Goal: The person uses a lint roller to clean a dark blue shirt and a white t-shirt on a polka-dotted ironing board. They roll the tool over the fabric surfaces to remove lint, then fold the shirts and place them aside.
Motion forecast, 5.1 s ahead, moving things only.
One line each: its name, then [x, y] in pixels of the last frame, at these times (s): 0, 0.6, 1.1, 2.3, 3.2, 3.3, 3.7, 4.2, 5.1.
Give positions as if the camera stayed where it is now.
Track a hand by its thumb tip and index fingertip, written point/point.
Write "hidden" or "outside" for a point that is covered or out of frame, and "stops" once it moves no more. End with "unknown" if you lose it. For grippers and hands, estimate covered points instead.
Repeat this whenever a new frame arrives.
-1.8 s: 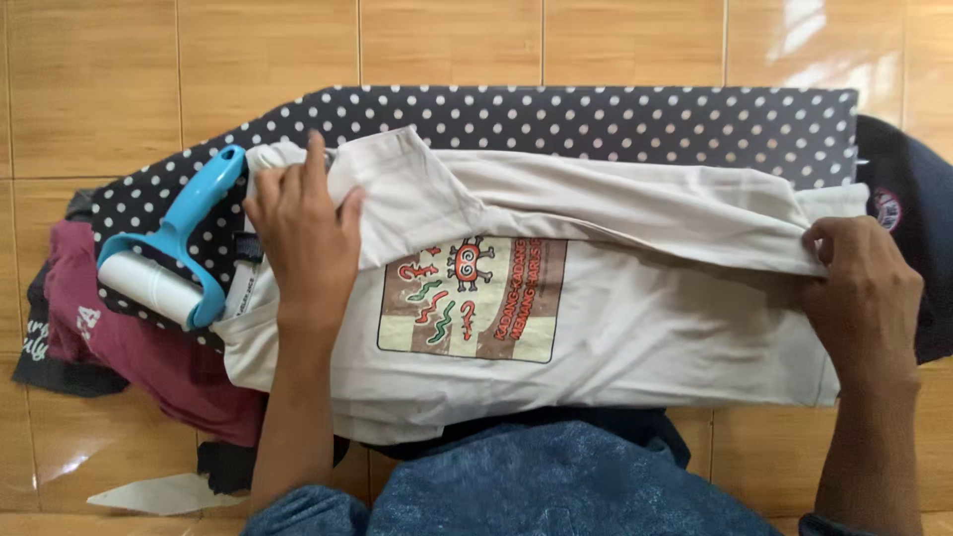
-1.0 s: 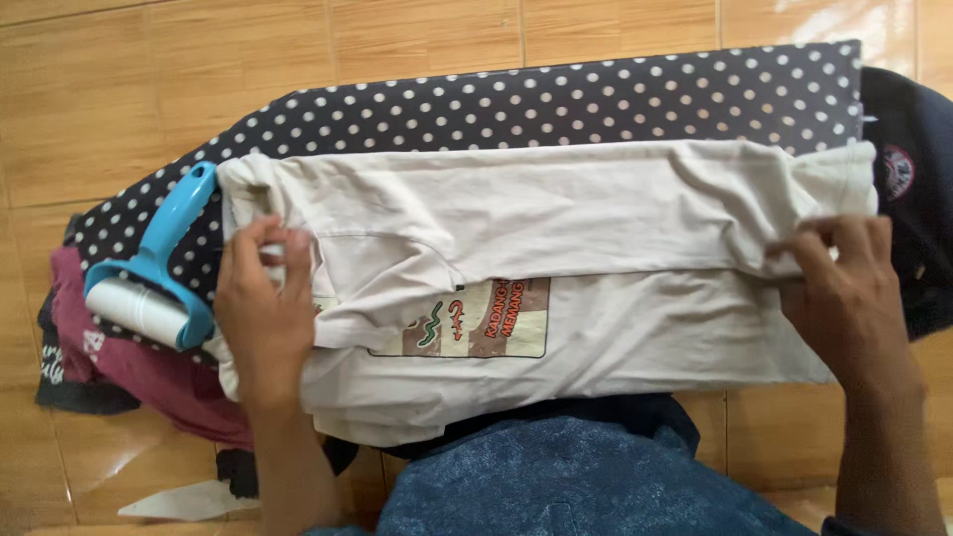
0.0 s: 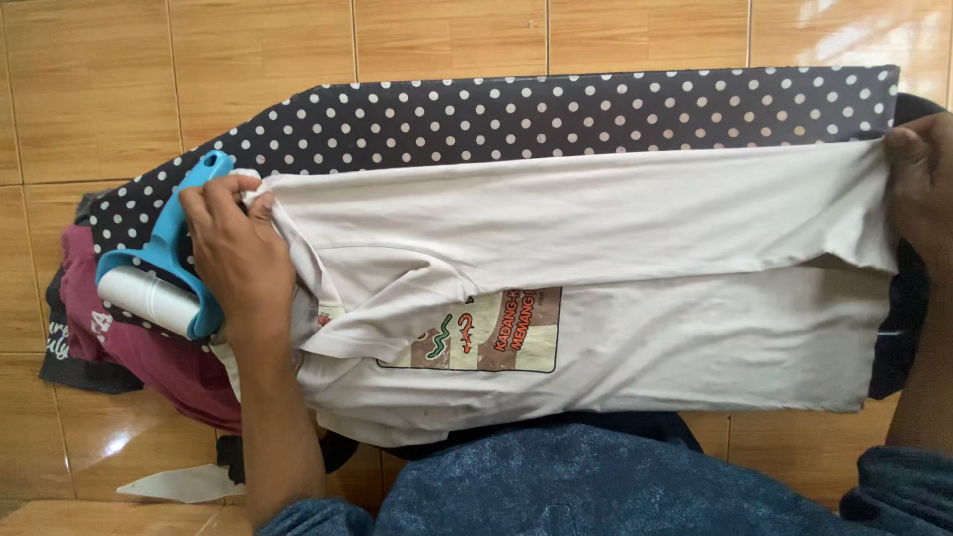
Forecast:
white printed t-shirt: [558, 283] [561, 288] [550, 293] [553, 286] [550, 298] [551, 299] [550, 298] [555, 294] [539, 287]
left hand: [267, 195]/[246, 191] [207, 199]/[202, 168] [207, 155]/[203, 156] [366, 324]/[349, 303] [297, 259]/[250, 243] [289, 252]/[238, 219] [289, 229]/[230, 199] [396, 345]/[345, 278] [305, 337]/[287, 330]
right hand: [897, 133]/[900, 153] [857, 152]/[877, 154] [794, 175]/[824, 159] [838, 260]/[863, 210] [753, 237]/[769, 172] [732, 233]/[753, 166] [727, 228]/[760, 157] [706, 250]/[746, 169] [429, 359]/[398, 350]

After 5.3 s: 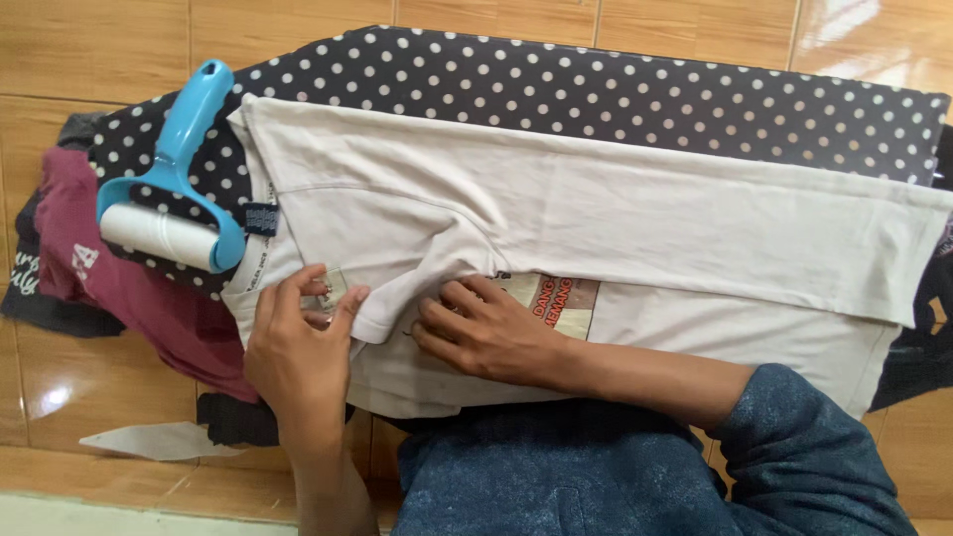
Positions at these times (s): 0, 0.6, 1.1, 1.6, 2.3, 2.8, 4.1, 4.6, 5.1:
blue lint roller: [170, 180] [170, 180] [170, 180] [170, 180] [170, 180] [170, 180] [170, 180] [170, 180] [149, 193]
left hand: [357, 294]/[318, 274] [325, 285]/[306, 280] [286, 279]/[270, 241] [357, 243]/[329, 187] [442, 306]/[373, 193] [451, 356]/[397, 235] [415, 263]/[360, 171] [407, 255]/[341, 171] [390, 253]/[317, 184]
right hand: [443, 338]/[418, 324] [436, 340]/[414, 321] [468, 390]/[457, 368] [529, 230]/[518, 161] [575, 224]/[589, 140] [574, 226]/[588, 144] [514, 233]/[519, 147] [426, 220]/[412, 144] [155, 168]/[123, 152]

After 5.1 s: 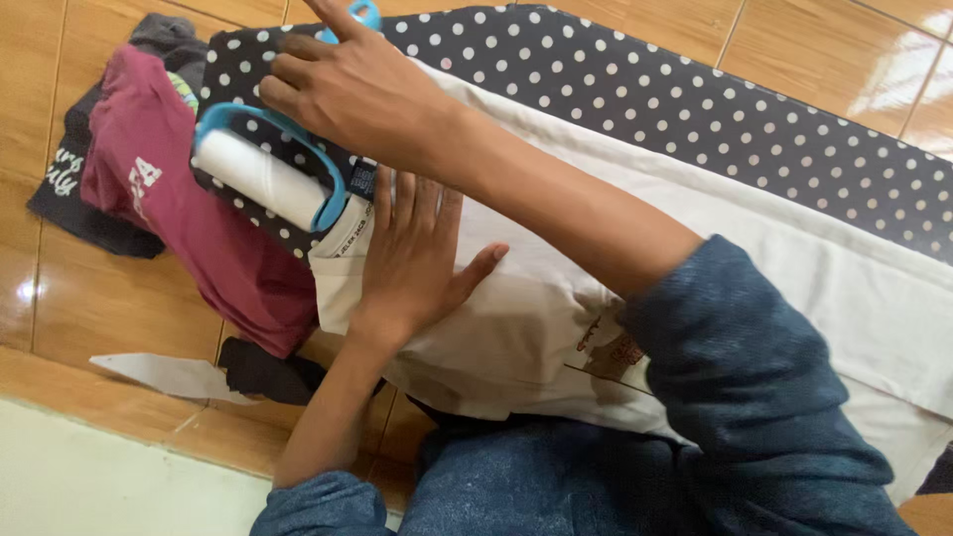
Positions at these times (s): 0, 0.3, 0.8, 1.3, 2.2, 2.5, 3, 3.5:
blue lint roller: [283, 127] [461, 84] [530, 153] [799, 206] [844, 272] [872, 295] [821, 295] outside
left hand: [507, 248]/[450, 159] [489, 229]/[446, 154] [495, 189]/[457, 87] [542, 206]/[480, 89] [628, 332]/[623, 174] [679, 303]/[680, 190] [709, 337]/[730, 203] [712, 337]/[728, 199]
right hand: [296, 103]/[272, 79] [493, 135]/[510, 63] [540, 144]/[581, 143] [826, 202]/[855, 214] [878, 280]/[893, 276] [926, 303]/[913, 308] [859, 295]/[859, 293] outside

